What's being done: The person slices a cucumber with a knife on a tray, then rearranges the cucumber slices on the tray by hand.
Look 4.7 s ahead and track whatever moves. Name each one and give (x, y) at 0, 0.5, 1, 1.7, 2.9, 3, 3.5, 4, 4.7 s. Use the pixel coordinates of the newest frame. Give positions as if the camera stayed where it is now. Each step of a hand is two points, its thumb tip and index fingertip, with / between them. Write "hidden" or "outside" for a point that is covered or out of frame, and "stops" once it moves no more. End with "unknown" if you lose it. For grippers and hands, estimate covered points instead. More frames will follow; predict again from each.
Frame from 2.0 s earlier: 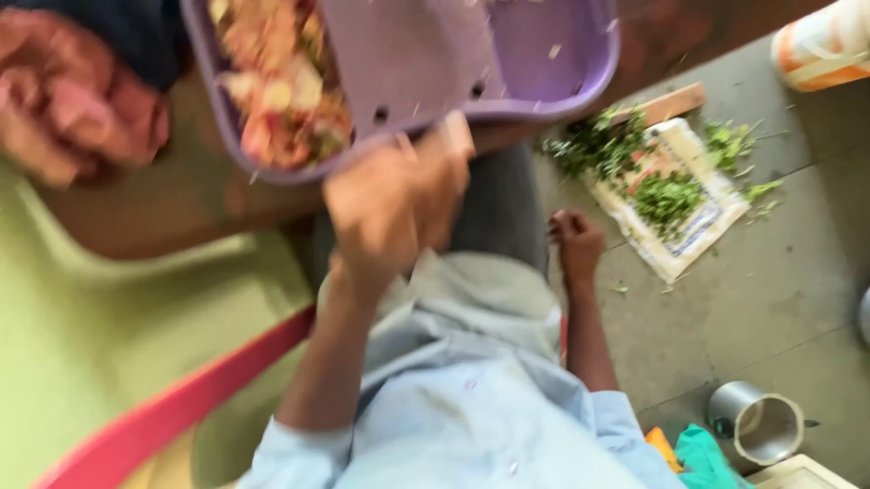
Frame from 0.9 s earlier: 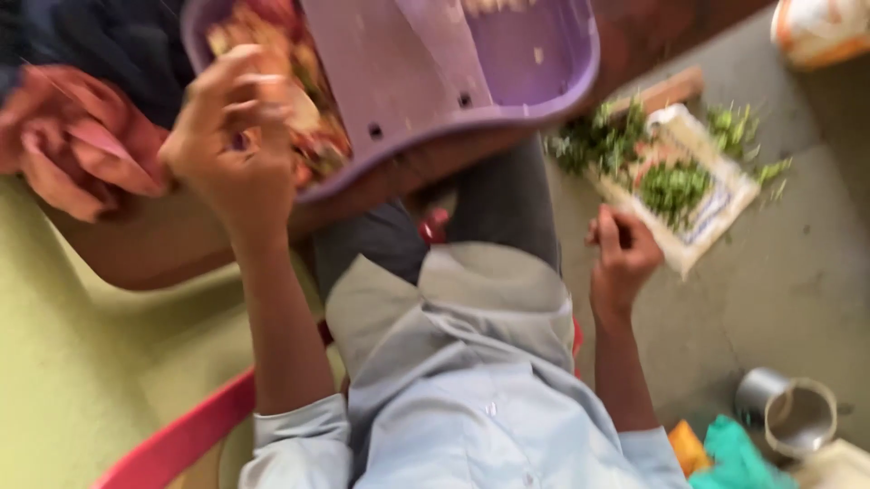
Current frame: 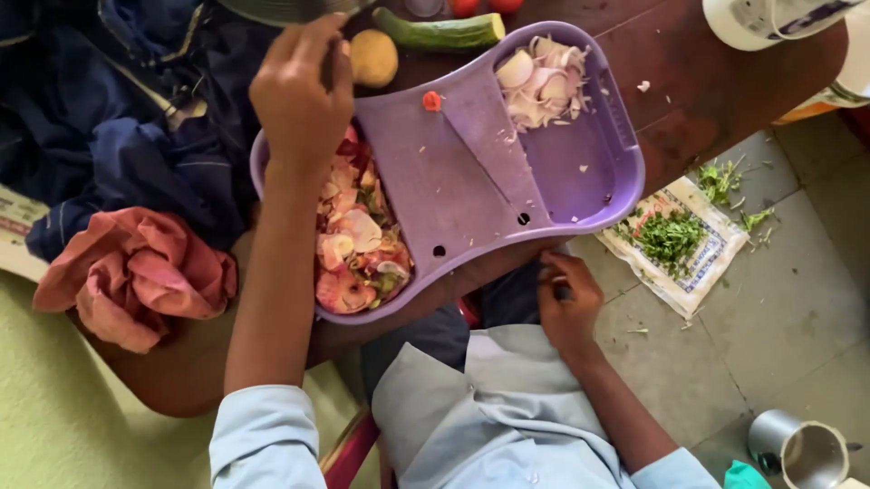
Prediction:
green cucumber: (439, 33) (439, 33) (434, 8) (406, 173) (318, 206) (326, 204) (337, 197) (342, 192) (351, 191)
thin knife with red pivot: (472, 155) (472, 155) (472, 155) hidden (375, 196) (372, 194) (371, 183) (376, 180) (394, 180)
left hand: (339, 46)/(337, 19) (380, 41)/(387, 19) (414, 37)/outside (382, 122)/(422, 131) (355, 184)/(334, 174) (357, 189)/(340, 169) (370, 189)/(346, 157) (369, 184)/(349, 153) (363, 183)/(347, 155)
right hand: (554, 269)/(555, 254) (513, 280)/(513, 271) (512, 280)/(512, 269) (507, 292)/(499, 283) (406, 207)/(406, 201) (405, 204)/(408, 203) (412, 201)/(415, 207) (412, 205)/(419, 214) (420, 222)/(429, 224)

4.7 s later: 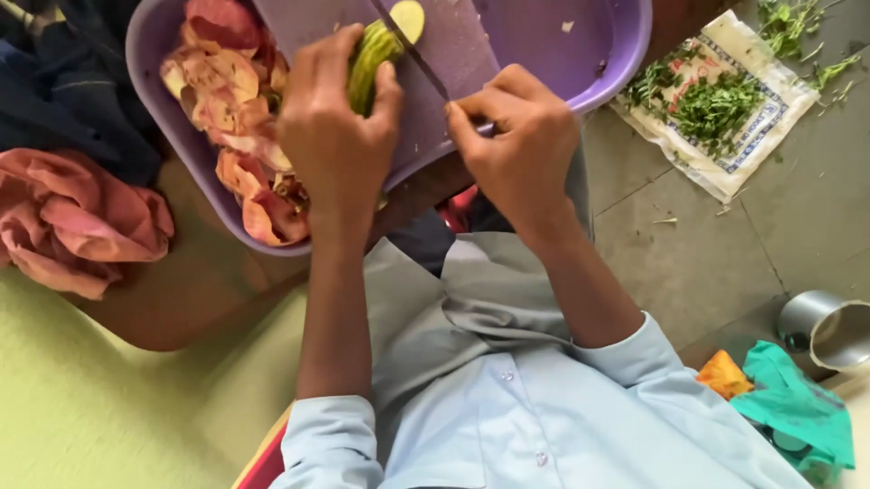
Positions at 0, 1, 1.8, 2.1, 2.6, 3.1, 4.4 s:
green cucumber: (367, 71) (296, 211) (380, 151) (388, 79) (398, 55) (400, 54) (330, 73)
thin knife with red pivot: (416, 57) (454, 42) (429, 48) (421, 50) (411, 60) (398, 72) (414, 53)
cucumber end piece: (406, 20) (392, 172) (280, 161) stops
left hand: (377, 73)/(354, 35) (256, 203)/(248, 157) (408, 166)/(358, 100) (396, 89)/(375, 52) (384, 49)/(379, 53) (387, 57)/(380, 52) (387, 70)/(366, 27)
right hand: (449, 113)/(460, 114) (390, 176)/(387, 161) (498, 94)/(504, 70) (483, 94)/(486, 82) (461, 69)/(458, 62) (465, 78)/(459, 72) (462, 104)/(469, 103)

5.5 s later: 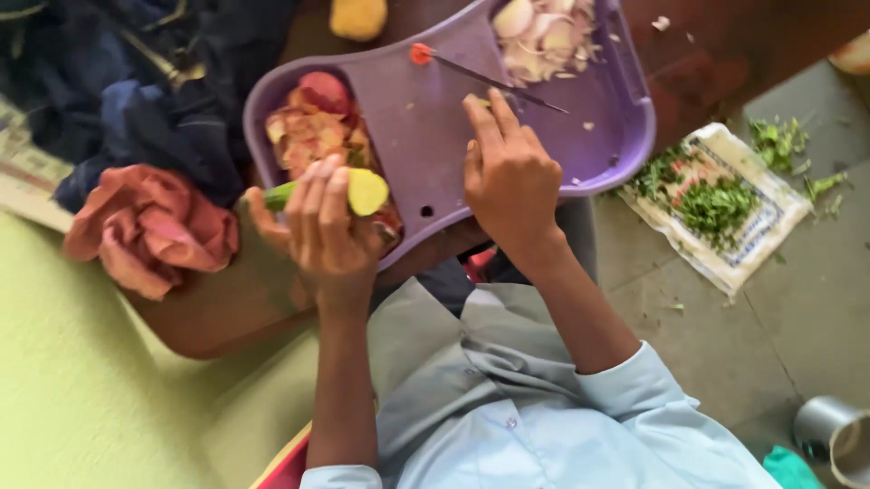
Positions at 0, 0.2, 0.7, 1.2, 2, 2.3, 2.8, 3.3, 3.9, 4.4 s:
green cucumber: (326, 193) (327, 185) (394, 135) (424, 120) (420, 129) (422, 129) (428, 119) (429, 120) (417, 130) (421, 131)
thin knife with red pivot: (492, 82) (492, 82) (492, 82) (472, 104) (444, 103) (452, 105) (483, 103) (523, 96) (436, 86) (457, 92)
left hand: (348, 188)/(344, 168) (361, 183)/(354, 163) (435, 165)/(437, 105) (462, 148)/(453, 103) (456, 140)/(444, 106) (454, 142)/(446, 107) (457, 146)/(456, 102) (463, 145)/(460, 102) (457, 143)/(446, 111) (459, 147)/(451, 112)
right hand: (475, 142)/(478, 98) (434, 163)/(428, 103) (550, 146)/(553, 121) (517, 133)/(521, 124) (501, 130)/(499, 120) (503, 134)/(499, 122) (508, 151)/(510, 140) (527, 147)/(529, 138) (493, 132)/(497, 122) (499, 146)/(504, 143)

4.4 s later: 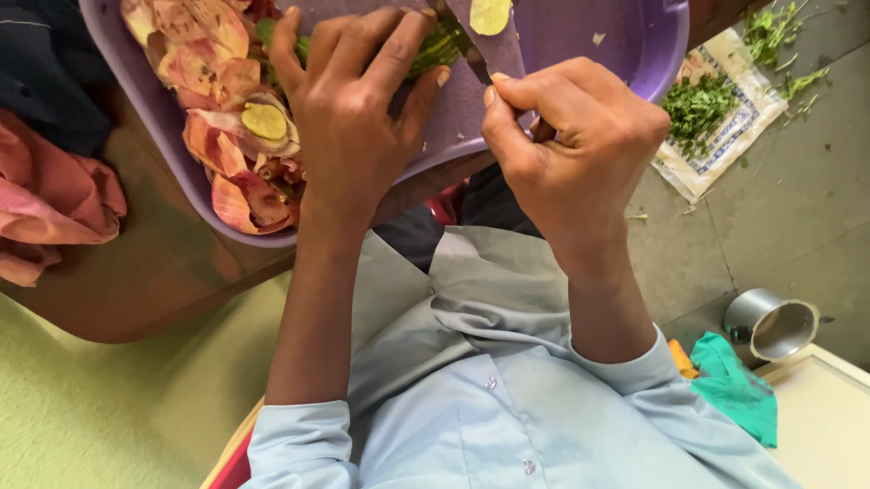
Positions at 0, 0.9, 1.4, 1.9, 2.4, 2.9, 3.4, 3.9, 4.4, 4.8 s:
thin knife with red pivot: (464, 42) (476, 26) (453, 33) (457, 36) (465, 44) (487, 26) (455, 35) (458, 38) (459, 52) (482, 34)
right hand: (494, 86)/(502, 82) (514, 88)/(521, 80) (496, 87)/(500, 72) (496, 89)/(503, 82) (490, 106)/(500, 107) (525, 86)/(532, 79) (499, 89)/(505, 76) (493, 93)/(502, 84) (488, 114)/(493, 107) (515, 91)/(520, 82)

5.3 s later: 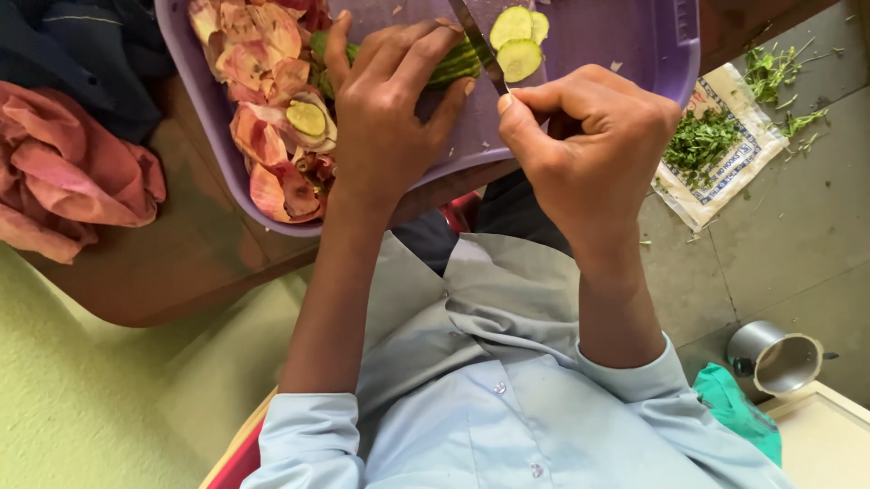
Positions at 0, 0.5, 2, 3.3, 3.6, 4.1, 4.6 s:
thin knife with red pivot: (481, 45) (482, 51) (482, 49) (481, 51) (479, 53) (473, 61) (500, 54)
right hand: (511, 100)/(520, 94) (514, 102)/(523, 104) (514, 104)/(522, 113) (509, 100)/(522, 114) (508, 108)/(519, 118) (494, 124)/(504, 136) (533, 101)/(542, 113)

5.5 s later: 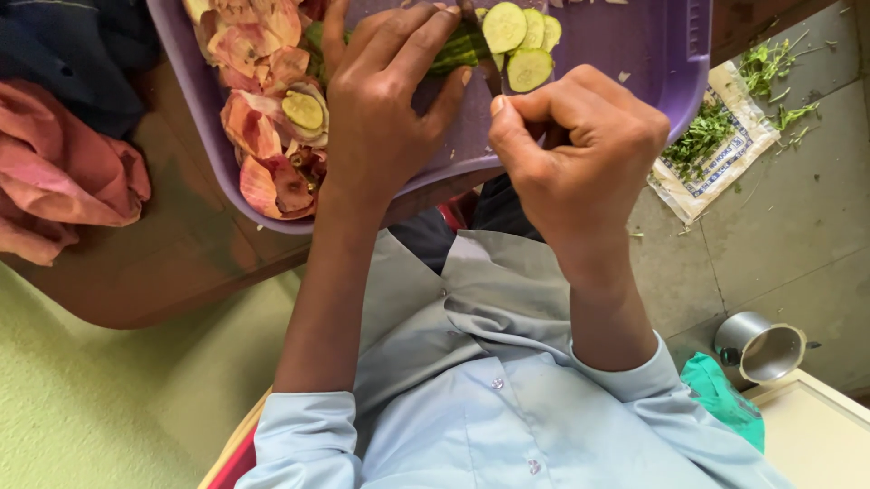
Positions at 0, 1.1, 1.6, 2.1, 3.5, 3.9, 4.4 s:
thin knife with red pivot: (483, 49) (479, 38) (474, 47) (493, 36) (493, 34) (472, 38) (462, 54)
right hand: (504, 102)/(515, 116) (504, 98)/(518, 110) (489, 119)/(502, 129) (524, 97)/(536, 112) (525, 100)/(540, 116) (497, 106)/(516, 120) (473, 124)/(485, 134)

